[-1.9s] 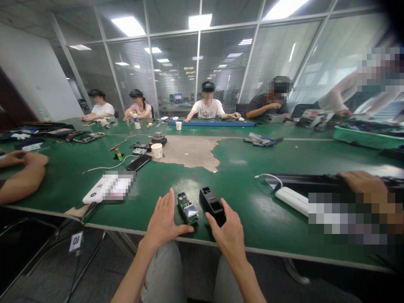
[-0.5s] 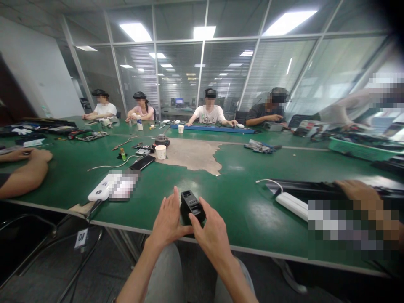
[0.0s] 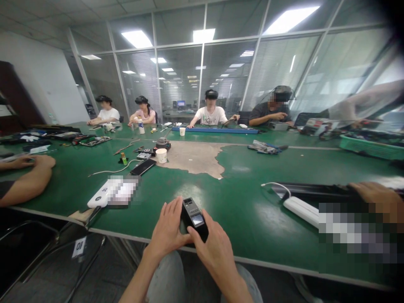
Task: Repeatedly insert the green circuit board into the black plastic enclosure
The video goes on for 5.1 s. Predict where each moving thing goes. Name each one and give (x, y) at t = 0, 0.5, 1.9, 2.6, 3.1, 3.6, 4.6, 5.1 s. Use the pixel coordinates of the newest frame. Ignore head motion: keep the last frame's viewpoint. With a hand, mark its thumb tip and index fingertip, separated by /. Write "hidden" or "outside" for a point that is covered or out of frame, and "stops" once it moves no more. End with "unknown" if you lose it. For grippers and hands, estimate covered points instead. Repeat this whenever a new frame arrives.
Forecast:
black plastic enclosure: (195, 219) (202, 202) (199, 208) (192, 210) (194, 218) (201, 200) (220, 211) (204, 209)
left hand: (193, 233)/(184, 198) (197, 242)/(181, 198) (197, 240)/(180, 197) (195, 235)/(176, 195) (194, 239)/(179, 196) (198, 241)/(180, 196) (196, 250)/(183, 196) (195, 248)/(180, 197)
right hand: (194, 228)/(202, 211) (204, 212)/(210, 199) (203, 216)/(209, 202) (194, 217)/(199, 202) (196, 228)/(201, 209) (203, 213)/(211, 196) (221, 218)/(229, 206) (206, 216)/(213, 203)

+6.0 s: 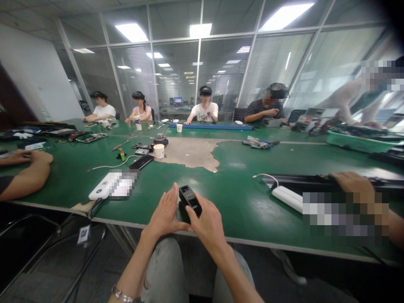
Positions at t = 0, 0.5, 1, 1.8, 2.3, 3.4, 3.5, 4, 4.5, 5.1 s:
black plastic enclosure: (190, 201) (215, 200) (214, 198) (190, 204) (190, 205) (214, 197) (208, 194) (190, 202) (191, 207) (211, 194)
right hand: (192, 206)/(194, 193) (216, 204)/(221, 193) (216, 202)/(219, 192) (193, 212)/(193, 197) (192, 212)/(194, 197) (216, 201)/(218, 190) (211, 199)/(213, 188) (193, 210)/(193, 196) (192, 215)/(198, 198) (212, 201)/(217, 189)

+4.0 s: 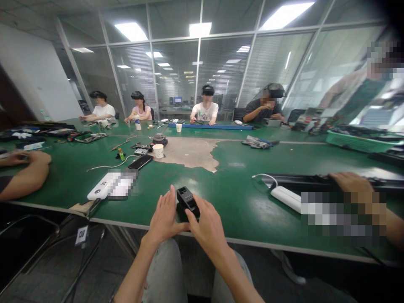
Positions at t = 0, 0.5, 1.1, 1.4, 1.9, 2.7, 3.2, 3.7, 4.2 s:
black plastic enclosure: (188, 202) (189, 207) (210, 194) (212, 201) (207, 200) (189, 206) (188, 213) (188, 214) (200, 199)
left hand: (189, 222)/(174, 188) (190, 222)/(175, 188) (192, 225)/(179, 191) (192, 226)/(180, 192) (193, 229)/(181, 193) (192, 230)/(173, 189) (187, 230)/(175, 191) (186, 231)/(176, 192) (192, 236)/(178, 193)
right hand: (192, 211)/(191, 196) (191, 216)/(197, 198) (211, 201)/(216, 190) (211, 206)/(221, 193) (209, 205)/(213, 195) (191, 214)/(194, 199) (187, 222)/(196, 207) (188, 224)/(196, 208) (199, 211)/(210, 197)

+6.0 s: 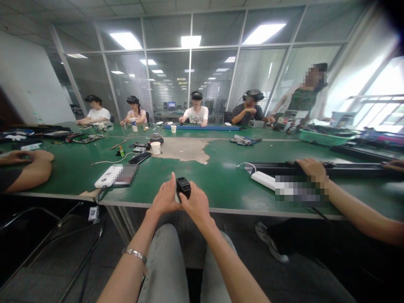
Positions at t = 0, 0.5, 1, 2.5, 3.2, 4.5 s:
black plastic enclosure: (183, 188) (184, 188) (206, 184) (185, 184) (185, 189) (200, 181)
left hand: (183, 202)/(174, 173) (182, 201)/(173, 173) (188, 205)/(179, 180) (186, 203)/(180, 182) (184, 202)/(175, 175) (189, 204)/(180, 181)
right hand: (184, 194)/(187, 187) (183, 194)/(190, 185) (204, 189)/(211, 181) (185, 189)/(191, 178) (185, 195)/(192, 184) (200, 186)/(205, 178)

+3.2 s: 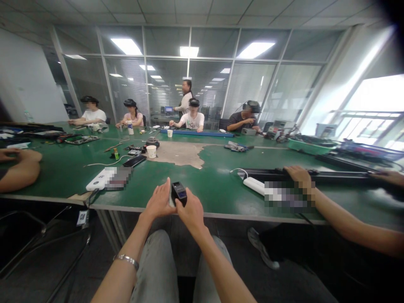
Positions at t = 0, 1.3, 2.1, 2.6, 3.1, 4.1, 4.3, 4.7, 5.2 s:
black plastic enclosure: (179, 194) (194, 185) (179, 193) (180, 192) (199, 188) (187, 186) (184, 186) (181, 192) (180, 193)
left hand: (177, 207)/(170, 179) (182, 209)/(174, 185) (177, 206)/(171, 179) (178, 205)/(170, 178) (183, 209)/(173, 183) (183, 208)/(175, 186) (183, 208)/(173, 183) (180, 206)/(171, 179) (179, 205)/(171, 179)
right hand: (179, 199)/(186, 188) (194, 190)/(199, 182) (180, 201)/(184, 192) (179, 198)/(185, 189) (198, 192)/(205, 183) (188, 190)/(192, 182) (184, 191)/(188, 184) (182, 198)/(184, 194) (181, 198)/(185, 189)

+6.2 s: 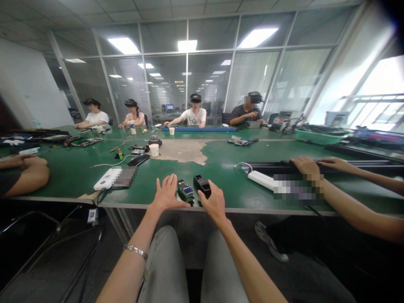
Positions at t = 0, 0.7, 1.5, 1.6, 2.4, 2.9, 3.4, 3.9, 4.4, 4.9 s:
black plastic enclosure: (202, 186) (195, 180) (185, 190) (185, 189) (204, 180) (207, 181) (203, 174) (186, 174) (186, 180) (188, 170)
left hand: (188, 206)/(176, 177) (188, 205)/(178, 183) (185, 204)/(175, 175) (185, 204)/(175, 174) (190, 202)/(179, 172) (190, 194)/(184, 168) (192, 191)/(180, 166) (188, 189)/(176, 165) (183, 192)/(178, 166) (191, 194)/(178, 166)
right hand: (202, 192)/(209, 181) (196, 183)/(201, 176) (186, 196)/(190, 184) (185, 196)/(191, 184) (204, 183)/(209, 175) (206, 186)/(214, 176) (203, 179)/(209, 173) (186, 178)/(191, 169) (185, 185)/(190, 176) (189, 174)/(194, 166)

